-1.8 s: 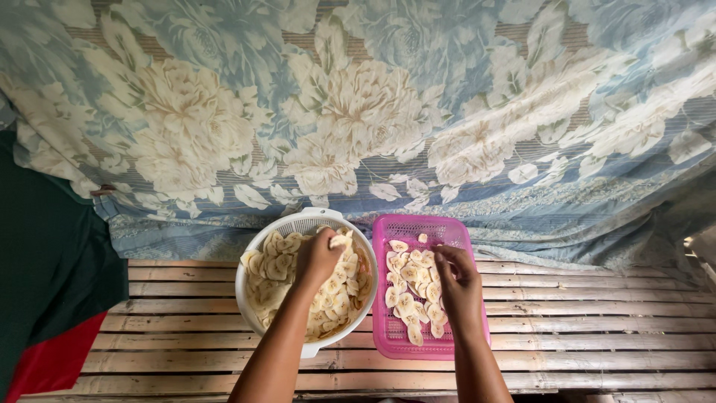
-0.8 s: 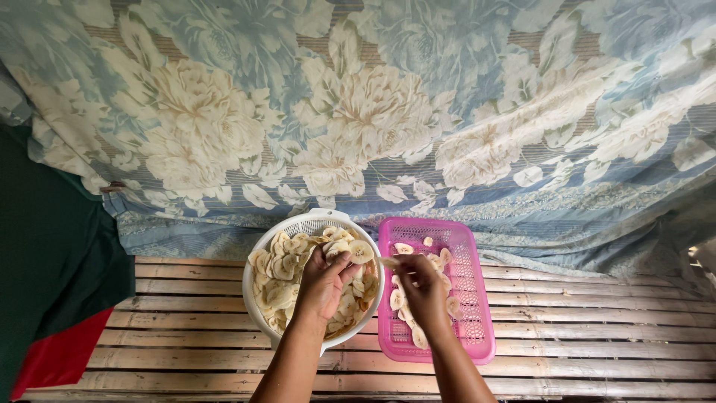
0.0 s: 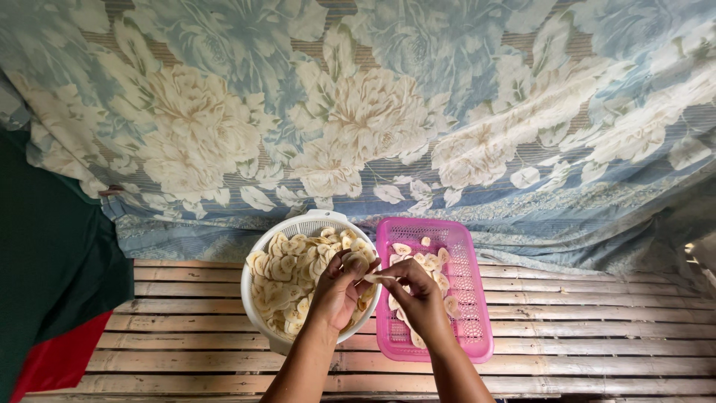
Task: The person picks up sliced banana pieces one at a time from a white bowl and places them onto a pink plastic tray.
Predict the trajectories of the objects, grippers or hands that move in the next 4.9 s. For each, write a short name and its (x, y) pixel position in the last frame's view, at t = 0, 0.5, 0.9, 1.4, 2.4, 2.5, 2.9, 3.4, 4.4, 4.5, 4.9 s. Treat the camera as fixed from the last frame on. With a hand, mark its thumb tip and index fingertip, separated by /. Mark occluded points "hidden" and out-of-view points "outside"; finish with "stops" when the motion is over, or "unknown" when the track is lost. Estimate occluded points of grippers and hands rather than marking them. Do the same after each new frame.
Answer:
handful of banana slices: (358, 262) (374, 267) (375, 274) (383, 271) (379, 283) (378, 283) (374, 267) stops
left hand: (358, 263)/(359, 249) (371, 271)/(376, 262) (370, 272)/(379, 265) (368, 272)/(379, 262) (376, 290)/(383, 285) (374, 286)/(380, 280) (371, 270)/(373, 260) (373, 269)/(381, 264) (366, 269)/(374, 250) stops
right hand: (384, 281)/(380, 276) (391, 271)/(387, 255) (396, 272)/(393, 262) (406, 265)/(405, 257) (400, 283)/(393, 274) (410, 274)/(403, 266) (419, 256)/(415, 252) (396, 273)/(399, 246) (409, 265)/(408, 253) (414, 260)/(415, 251) (381, 284)/(377, 270)

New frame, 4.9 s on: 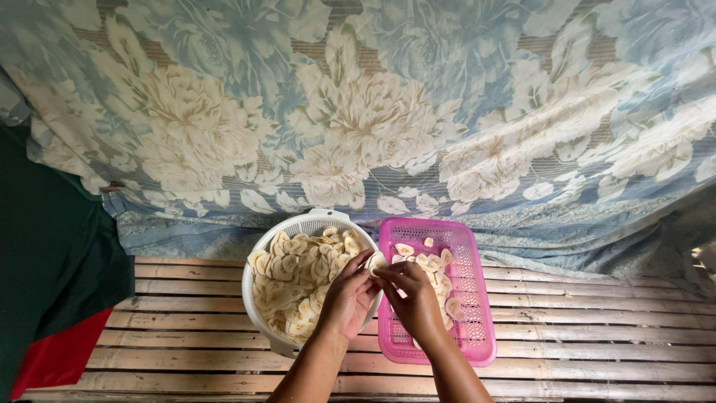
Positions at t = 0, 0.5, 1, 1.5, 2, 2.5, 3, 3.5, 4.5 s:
handful of banana slices: (376, 264) (380, 267) (378, 262) (392, 258) (397, 261) hidden hidden hidden hidden
handful of banana slices: hidden hidden hidden hidden hidden (310, 243) (344, 246) (346, 258) (351, 262)
left hand: (365, 271)/(372, 251) (373, 267)/(378, 250) (374, 271)/(366, 248) (396, 261)/(392, 243) (394, 264)/(394, 248) (341, 256)/(316, 250) (341, 244)/(335, 238) (345, 258)/(342, 242) (352, 260)/(345, 241)
right hand: (380, 284)/(376, 270) (412, 263)/(409, 254) (432, 248)/(433, 244) (421, 251)/(416, 239) (407, 266)/(406, 254) (431, 254)/(430, 248) (411, 266)/(407, 261) (367, 257)/(367, 254) (375, 264)/(377, 258)

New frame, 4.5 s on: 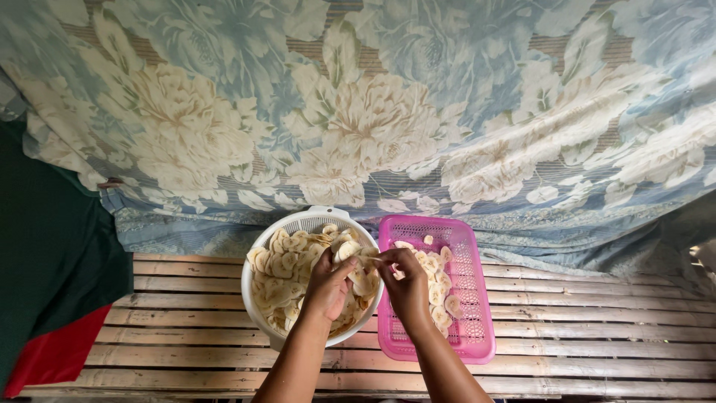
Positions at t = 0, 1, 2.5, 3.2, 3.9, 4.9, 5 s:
handful of banana slices: (354, 262) (356, 262) (346, 266) (347, 257) (333, 246) (359, 254) (364, 260)
left hand: (354, 260)/(348, 240) (353, 260)/(350, 241) (350, 274)/(354, 252) (338, 256)/(339, 237) (331, 250)/(322, 230) (352, 264)/(350, 238) (357, 264)/(359, 243)
right hand: (378, 264)/(379, 258) (423, 251)/(419, 240) (380, 261)/(373, 257) (388, 266)/(392, 256) (412, 245)/(419, 234) (408, 262)/(409, 254) (395, 263)/(395, 247)

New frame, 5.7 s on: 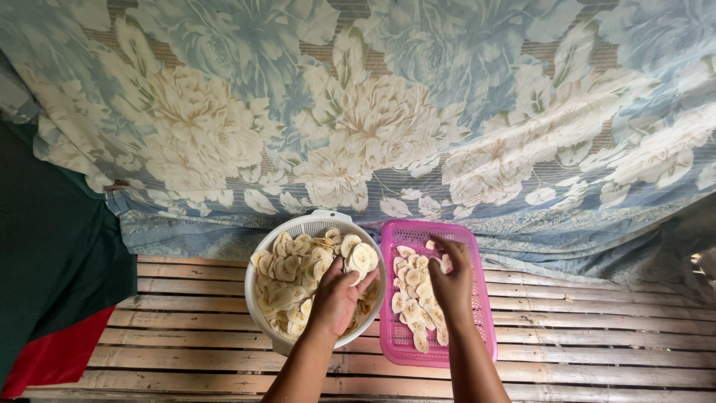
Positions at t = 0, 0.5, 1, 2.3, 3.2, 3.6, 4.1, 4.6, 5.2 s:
handful of banana slices: (359, 257) (369, 257) (370, 261) (357, 251) (381, 271) (362, 260) (382, 261) (382, 261) (391, 257)
left hand: (356, 272)/(358, 244) (371, 277)/(377, 258) (372, 270)/(375, 257) (365, 263)/(361, 246) (391, 278)/(392, 261) (365, 268)/(367, 249) (379, 282)/(380, 254) (374, 267)/(384, 256) (383, 282)/(387, 255)
right hand: (430, 255)/(428, 237) (377, 273)/(381, 251) (386, 273)/(383, 253) (412, 249)/(414, 242) (393, 263)/(395, 254) (419, 260)/(415, 248) (381, 267)/(387, 254) (397, 267)/(395, 252) (396, 261)/(393, 254)

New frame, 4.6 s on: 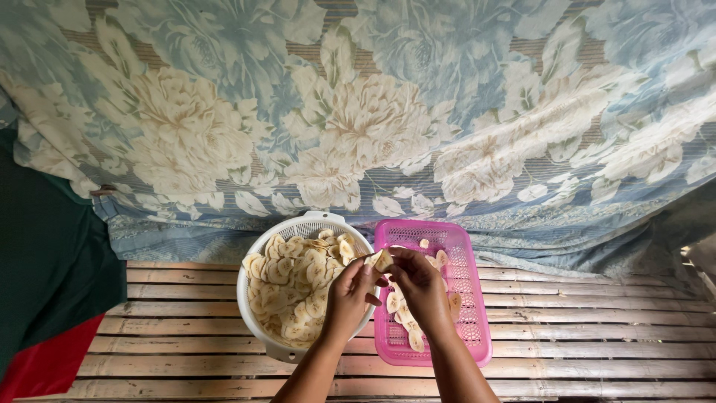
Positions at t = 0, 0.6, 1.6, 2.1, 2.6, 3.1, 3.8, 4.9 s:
handful of banana slices: (377, 262) (386, 258) (382, 271) (373, 271) (377, 277) (379, 278) (379, 273) (392, 266)
left hand: (370, 268)/(379, 258) (379, 283)/(382, 256) (379, 272)/(384, 271) (365, 281)/(373, 248) (375, 291)/(382, 260) (380, 282)/(380, 257) (382, 279)/(376, 257) (387, 293)/(388, 256)
right hand: (393, 268)/(390, 252) (391, 262)/(388, 255) (426, 246)/(425, 232) (427, 255)/(424, 249) (384, 292)/(378, 274) (413, 265)/(410, 259) (413, 263)/(412, 250) (389, 275)/(395, 264)

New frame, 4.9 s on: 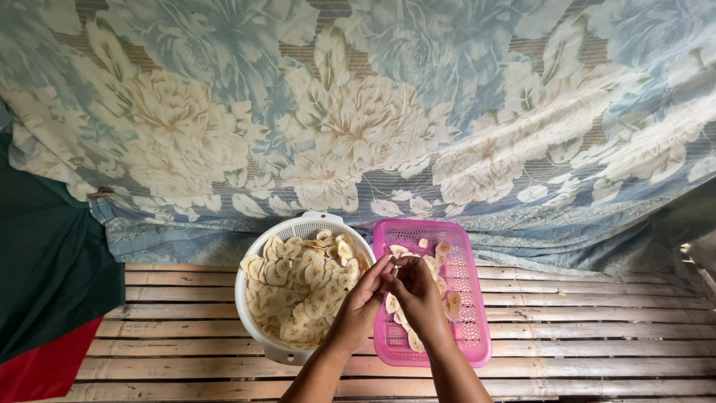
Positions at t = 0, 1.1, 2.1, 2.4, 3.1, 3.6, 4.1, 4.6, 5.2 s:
handful of banana slices: (390, 266) (382, 273) (382, 285) (385, 290) (378, 278) (376, 277) (385, 282) (385, 284) (378, 274)
left hand: (386, 294)/(386, 257) (381, 283)/(374, 249) (386, 296)/(380, 256) (384, 298)/(382, 260) (367, 273)/(370, 256) (371, 279)/(373, 258) (380, 287)/(375, 258) (383, 288)/(381, 262) (376, 280)/(370, 255)
right hand: (388, 276)/(393, 265) (384, 287)/(391, 272) (392, 289)/(391, 275) (406, 301)/(405, 291) (394, 292)/(394, 275) (418, 266)/(411, 261) (390, 289)/(388, 274) (392, 289)/(393, 280) (413, 269)/(413, 262)

